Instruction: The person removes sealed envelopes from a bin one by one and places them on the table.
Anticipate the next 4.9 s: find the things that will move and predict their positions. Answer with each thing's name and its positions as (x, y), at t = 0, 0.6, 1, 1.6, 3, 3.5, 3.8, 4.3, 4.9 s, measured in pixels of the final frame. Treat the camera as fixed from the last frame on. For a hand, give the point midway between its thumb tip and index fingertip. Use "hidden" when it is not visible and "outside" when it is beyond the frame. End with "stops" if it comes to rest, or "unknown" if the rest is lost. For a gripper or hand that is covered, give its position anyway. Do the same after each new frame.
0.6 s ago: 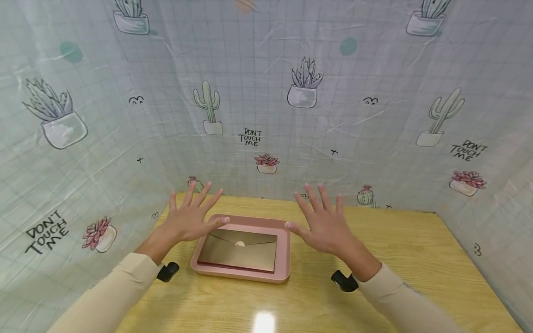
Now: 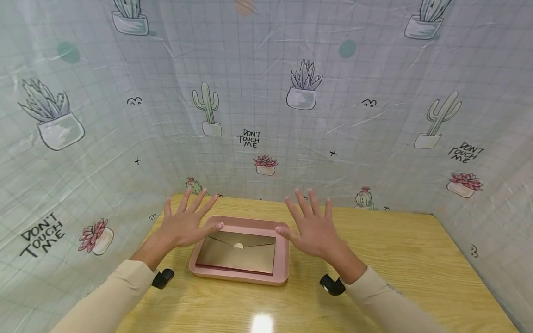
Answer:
left hand: (217, 210) (213, 217) (211, 226) (208, 233) (199, 234) stops
right hand: (281, 214) (276, 221) (271, 227) (267, 233) (270, 241) (267, 241) (265, 242) (260, 244) (262, 247)

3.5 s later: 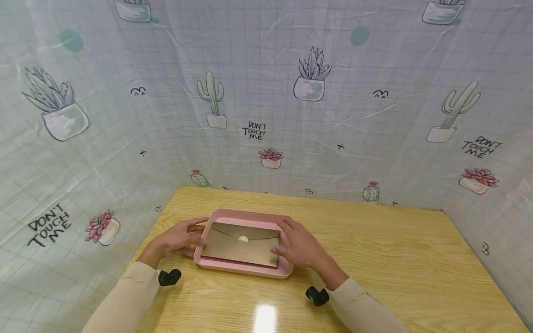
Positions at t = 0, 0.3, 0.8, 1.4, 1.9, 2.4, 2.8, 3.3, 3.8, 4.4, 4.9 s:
gold envelope: (242, 245) (242, 245) (242, 245) (241, 245) (241, 246) (241, 247) (240, 249) (239, 244) (239, 244) (245, 242) (256, 235)
right hand: (271, 235) (270, 237) (265, 238) (267, 241) (267, 245) (271, 242) (273, 235) (272, 230) (268, 233) (276, 230) (286, 224)

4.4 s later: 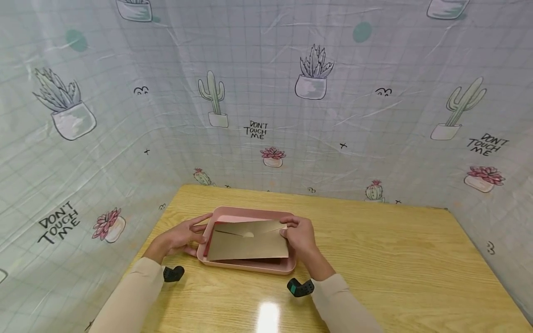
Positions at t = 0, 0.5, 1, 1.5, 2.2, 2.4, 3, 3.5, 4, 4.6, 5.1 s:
gold envelope: (248, 240) (259, 233) (269, 229) (276, 227) (286, 222) (289, 221) (301, 219) (310, 217) (318, 213) (326, 213) (336, 213)
right hand: (279, 228) (289, 222) (299, 218) (307, 214) (316, 209) (320, 208) (332, 207) (339, 206) (348, 204) (356, 204) (364, 203)

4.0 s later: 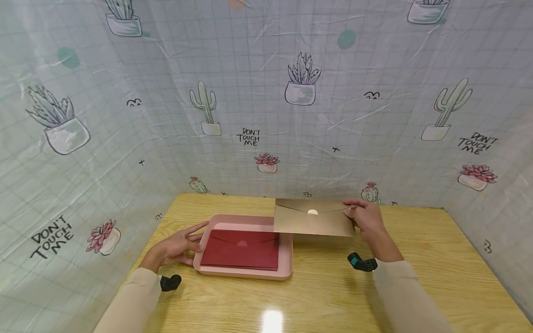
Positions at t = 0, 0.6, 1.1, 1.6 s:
gold envelope: (313, 217) (321, 217) (331, 217) (341, 218)
right hand: (343, 207) (351, 206) (359, 206) (369, 206)

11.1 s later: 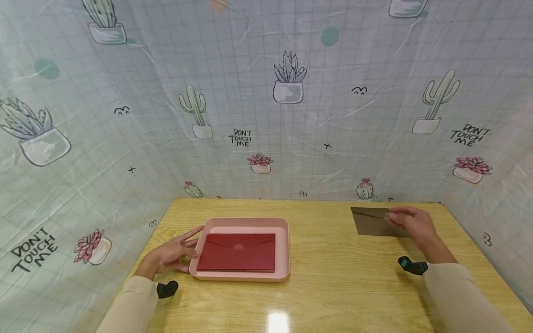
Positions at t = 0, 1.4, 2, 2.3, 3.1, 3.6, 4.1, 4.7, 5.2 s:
right hand: (387, 213) (366, 214) (356, 215) (351, 216) (341, 218) (335, 220) (327, 223) (314, 228) (303, 231)

